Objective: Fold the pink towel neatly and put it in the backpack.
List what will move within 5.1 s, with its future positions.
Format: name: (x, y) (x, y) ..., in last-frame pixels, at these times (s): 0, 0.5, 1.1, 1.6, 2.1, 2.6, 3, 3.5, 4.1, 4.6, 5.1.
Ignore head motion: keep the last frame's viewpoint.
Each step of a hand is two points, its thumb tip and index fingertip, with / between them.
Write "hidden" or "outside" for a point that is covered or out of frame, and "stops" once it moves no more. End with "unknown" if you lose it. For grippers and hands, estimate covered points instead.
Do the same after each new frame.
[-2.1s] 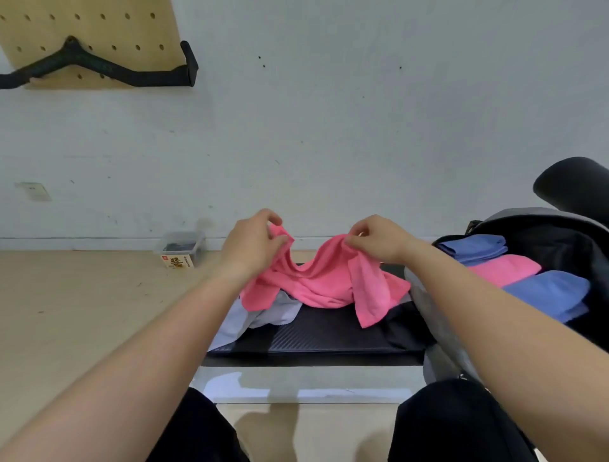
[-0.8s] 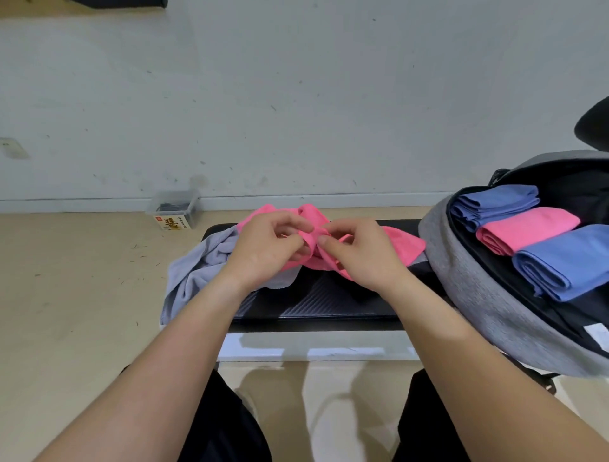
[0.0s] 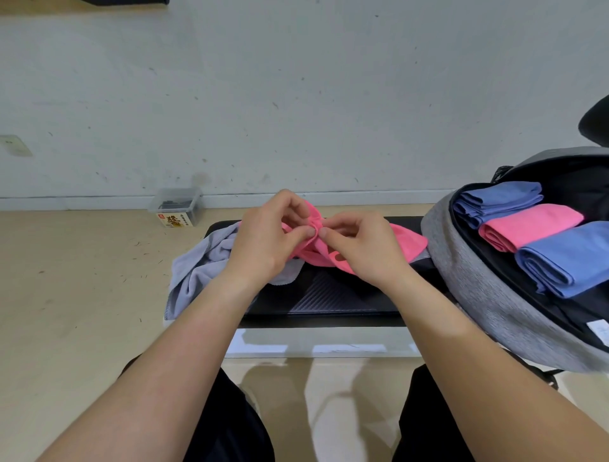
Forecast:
pink towel: (320, 243) (317, 244) (328, 248) (348, 225) (336, 221) (345, 212) (350, 223) (351, 238) (355, 246) (350, 241) (350, 244)
left hand: (313, 231)/(309, 221) (316, 236)/(315, 229) (310, 225)/(321, 224) (320, 196)/(317, 202) (304, 204)/(310, 204) (314, 219)/(311, 223) (266, 223)/(274, 213) (273, 235)/(277, 219) (268, 244)/(295, 228) (272, 222)/(272, 218) (276, 242)/(276, 244)
right hand: (320, 231)/(314, 229) (314, 246)/(310, 239) (335, 226)/(333, 227) (367, 168)/(363, 168) (358, 149)/(352, 149) (370, 116)/(362, 115) (424, 129)/(414, 129) (425, 166)/(419, 167) (415, 175)/(409, 175) (414, 176)/(409, 176) (411, 184)/(407, 186)

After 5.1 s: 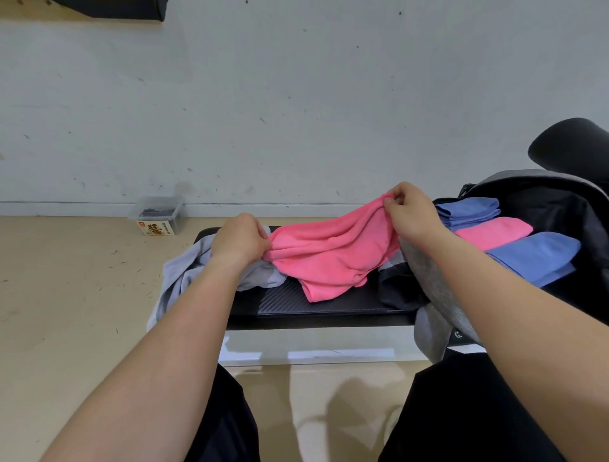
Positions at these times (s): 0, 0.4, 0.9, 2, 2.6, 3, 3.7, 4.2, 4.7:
pink towel: (335, 250) (331, 242) (347, 227) (319, 184) (313, 191) (318, 215) (321, 253) (315, 273) (323, 267)
left hand: (266, 247)/(266, 250) (246, 216)/(248, 220) (235, 218)/(249, 217) (202, 97)/(215, 96) (188, 105)/(201, 98) (167, 109)/(183, 83) (247, 180)/(248, 179) (255, 291)/(268, 284) (249, 317)/(254, 312)
right hand: (389, 197)/(386, 198) (400, 195)/(396, 197) (434, 147)/(425, 147) (428, 124)/(420, 126) (430, 107)/(420, 114) (420, 116)/(409, 123) (387, 182)/(382, 183) (335, 242)/(333, 223) (279, 317)/(266, 319)

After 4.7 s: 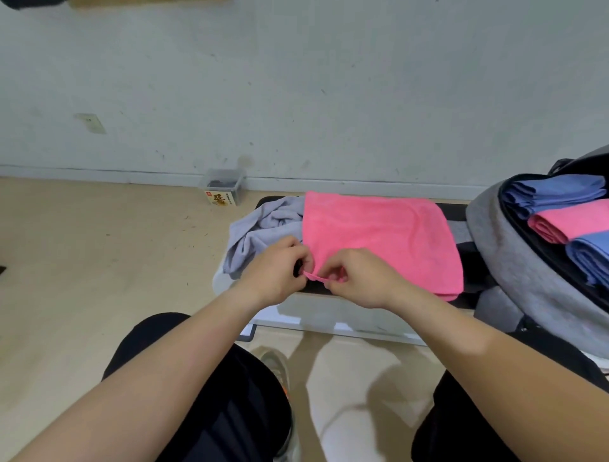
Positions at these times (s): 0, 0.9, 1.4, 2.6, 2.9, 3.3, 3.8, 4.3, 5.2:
pink towel: (379, 238) (377, 239) (373, 244) (373, 248) (366, 247) (354, 254) (354, 247) (349, 219) (370, 252)
left hand: (303, 280)/(308, 275) (299, 270)/(302, 261) (295, 284)/(296, 278) (303, 301)/(299, 296) (301, 234)/(299, 240) (304, 240)/(292, 242) (295, 262)/(288, 255) (263, 201)/(264, 202) (371, 187)/(374, 183)
right hand: (332, 282)/(319, 283) (351, 294)/(337, 269) (410, 301)/(385, 274) (442, 312)/(443, 311) (385, 236)/(389, 243) (328, 189)/(316, 185) (321, 174)/(318, 176) (411, 130)/(405, 130) (380, 187)/(378, 182)

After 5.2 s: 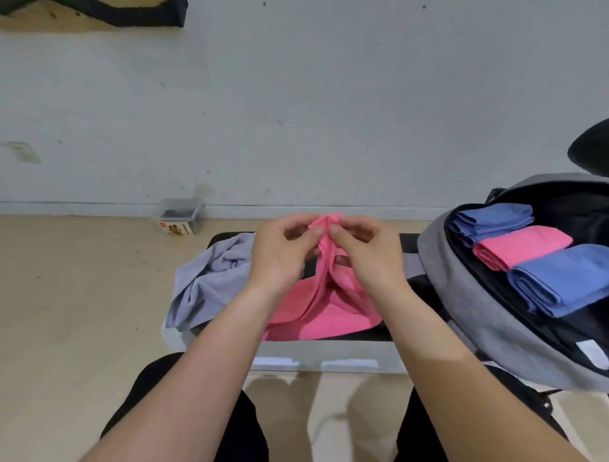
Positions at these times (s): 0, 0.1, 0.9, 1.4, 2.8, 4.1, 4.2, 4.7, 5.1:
pink towel: (324, 295) (320, 295) (314, 297) (321, 301) (367, 248) (342, 260) (344, 267) (343, 281) (345, 284)
left hand: (321, 229)/(324, 224) (317, 227)/(312, 222) (301, 228)/(302, 226) (303, 270)/(307, 269) (298, 178)/(305, 176) (309, 209)/(312, 203) (309, 230)/(312, 224) (307, 304)/(315, 298) (330, 281)/(322, 287)
right hand: (330, 228)/(327, 223) (325, 228)/(324, 225) (317, 236)/(307, 236) (331, 267)/(286, 240) (419, 158)/(405, 151) (380, 214)/(372, 209) (385, 231)/(376, 225) (387, 301)/(375, 294) (374, 285)/(373, 290)

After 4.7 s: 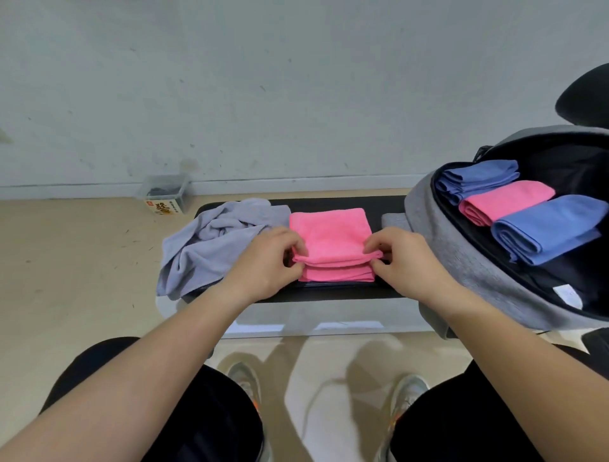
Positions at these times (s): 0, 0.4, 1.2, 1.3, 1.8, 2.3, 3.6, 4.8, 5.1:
pink towel: (332, 243) (334, 243) (334, 250) (334, 250) (332, 231) (336, 238) (335, 255) outside (587, 269)
left hand: (297, 267)/(304, 260) (318, 243)/(311, 250) (316, 234)/(324, 204) (320, 240)/(322, 203) (314, 214)/(312, 203) (315, 239)/(312, 228) (331, 233)/(331, 226) (569, 264)/(554, 234) (551, 270)/(538, 246)
right hand: (376, 260)/(364, 254) (362, 245)/(362, 250) (350, 240)/(339, 207) (350, 247)/(341, 206) (348, 229)/(355, 209) (372, 232)/(359, 225) (344, 244)/(349, 230) outside (602, 252)/(608, 244)

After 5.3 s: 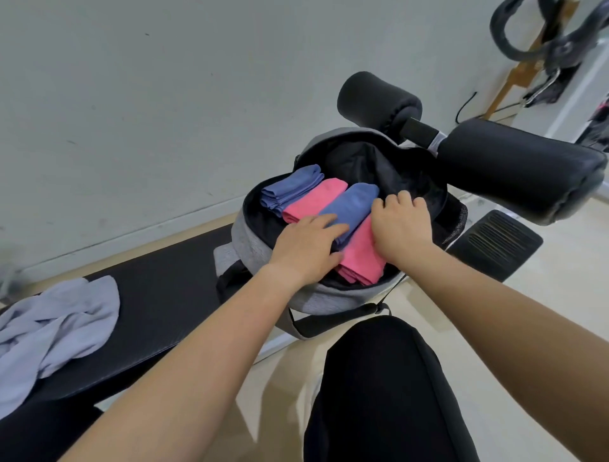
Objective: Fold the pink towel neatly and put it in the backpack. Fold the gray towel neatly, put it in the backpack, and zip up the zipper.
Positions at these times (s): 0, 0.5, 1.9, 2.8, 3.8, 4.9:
pink towel: (364, 253) (373, 236) (365, 250) stops
gray towel: (52, 329) (52, 329) (52, 329) (66, 331) (69, 326) outside
left hand: (342, 252)/(344, 222) (341, 252)/(343, 225) (254, 232)/(263, 219) (45, 359)/(30, 343) outside outside
right hand: (387, 228)/(385, 219) (339, 270)/(359, 221) (298, 209)/(300, 212) (75, 319)/(71, 316) (68, 283)/(72, 291) outside

